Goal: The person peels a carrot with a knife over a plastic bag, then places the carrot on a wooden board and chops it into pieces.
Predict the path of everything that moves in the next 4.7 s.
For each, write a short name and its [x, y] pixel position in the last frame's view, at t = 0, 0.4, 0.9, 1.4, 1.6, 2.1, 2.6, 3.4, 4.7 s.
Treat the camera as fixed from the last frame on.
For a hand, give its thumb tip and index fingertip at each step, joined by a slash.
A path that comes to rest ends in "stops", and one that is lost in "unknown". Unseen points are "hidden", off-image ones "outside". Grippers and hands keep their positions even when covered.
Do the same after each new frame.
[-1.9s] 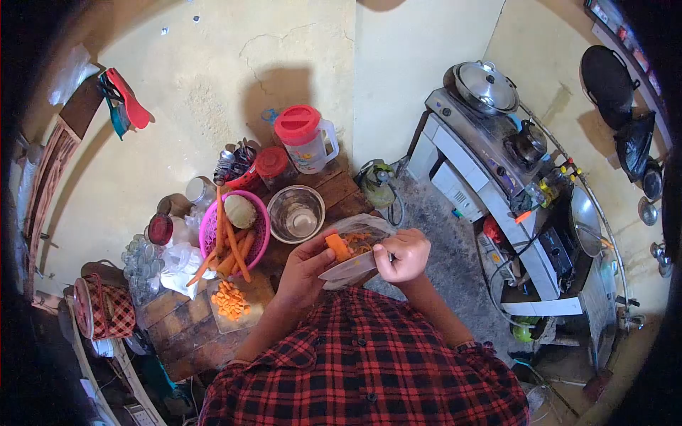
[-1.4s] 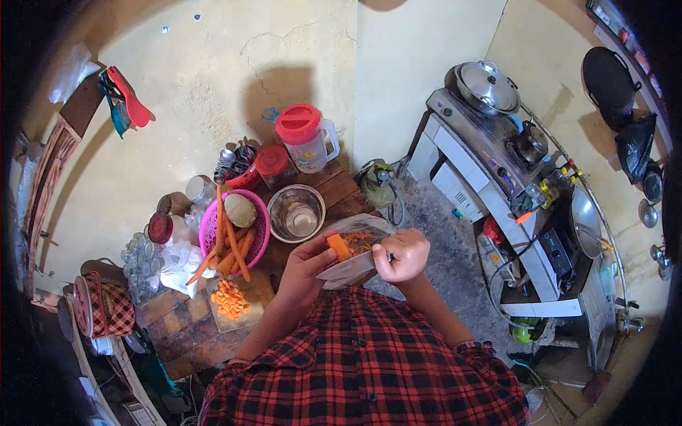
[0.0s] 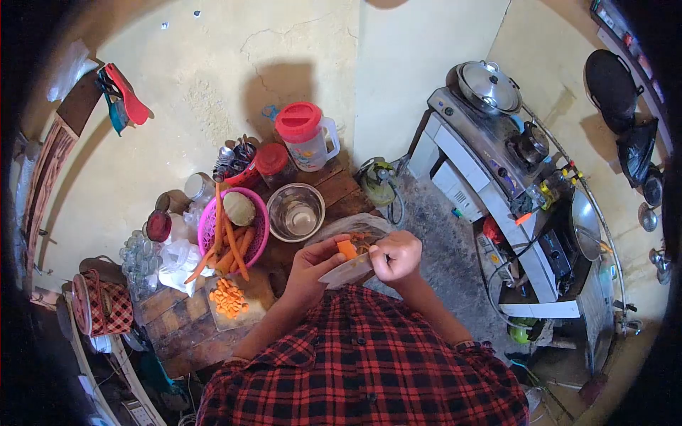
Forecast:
kitchen knife: [356, 264] [355, 261] [365, 238] [378, 257] [342, 273] [270, 300] stops
short carrot piece: [346, 249] [352, 251] [355, 275] [323, 268] [276, 300] [253, 292] stops
left hand: [342, 256]/[347, 236] [351, 262]/[357, 243] [358, 276]/[355, 238] [323, 271]/[318, 254] [278, 301]/[275, 295] [255, 301]/[252, 293] [252, 300]/[253, 295] stops
right hand: [374, 246]/[386, 259] [374, 242]/[384, 254] [383, 239]/[389, 247] [387, 276]/[398, 276] [347, 293]/[358, 292] [275, 310]/[286, 308] stops

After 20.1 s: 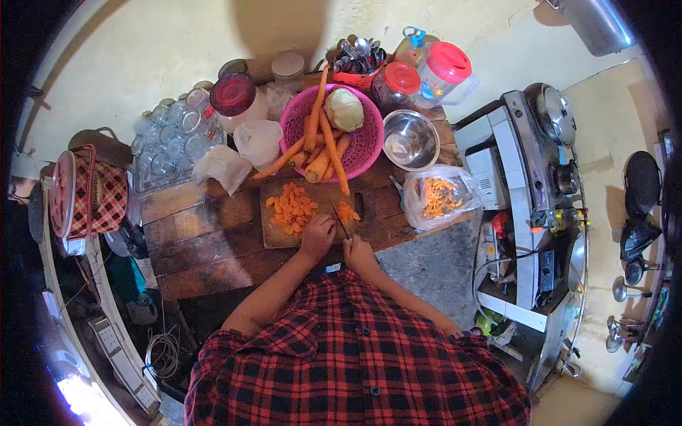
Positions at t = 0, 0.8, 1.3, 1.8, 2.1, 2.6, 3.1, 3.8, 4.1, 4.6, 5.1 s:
kitchen knife: [342, 226] [346, 229] [377, 240] [349, 215] [316, 218] [338, 226] [345, 222] [418, 204] [453, 234] [458, 225] [453, 218]
left hand: [334, 226]/[333, 222] [332, 222]/[330, 218] [346, 227]/[356, 218] [310, 222]/[306, 198] [306, 225]/[279, 192] [310, 231]/[288, 198] [312, 225]/[313, 217] [364, 154]/[367, 150] [360, 143]/[358, 144] [369, 146]/[365, 143] [419, 213]/[421, 201]
right hand: [344, 239]/[353, 242] [350, 244]/[358, 243] [377, 250]/[383, 243] [348, 234]/[354, 234] [316, 233]/[321, 233] [347, 244]/[358, 236] [359, 243]/[365, 225] [404, 220]/[403, 224] [439, 246]/[434, 250] [447, 241]/[440, 245] [447, 235]/[438, 241]

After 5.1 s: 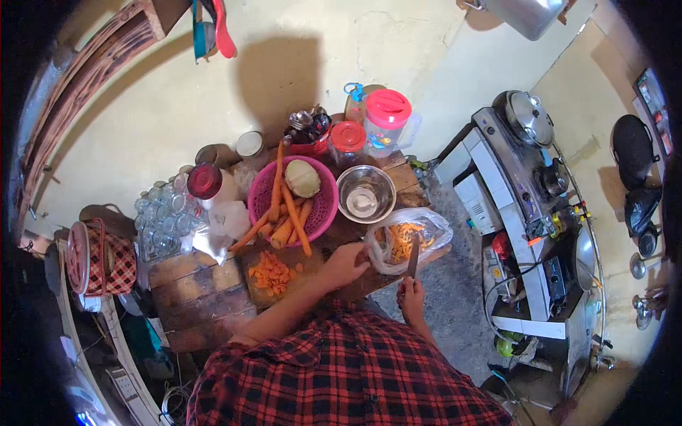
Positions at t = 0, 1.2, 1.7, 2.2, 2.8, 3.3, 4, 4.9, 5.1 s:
kitchen knife: [413, 260] [320, 277] [320, 279] [319, 280] [319, 279] [315, 274] [315, 279] [323, 283] [329, 287]
left hand: [368, 263]/[369, 251] [306, 277]/[306, 272] [307, 277]/[306, 273] [306, 281]/[305, 273] [307, 284]/[306, 273] [304, 284]/[304, 275] [303, 286]/[303, 277] [317, 291]/[313, 274] [318, 288]/[314, 269]
right hand: [409, 277]/[403, 284] [326, 290]/[333, 293] [324, 292]/[333, 296] [324, 292]/[333, 295] [323, 291]/[332, 294] [318, 288]/[327, 289] [318, 291]/[327, 293] [330, 295]/[338, 291] [342, 301]/[348, 297]

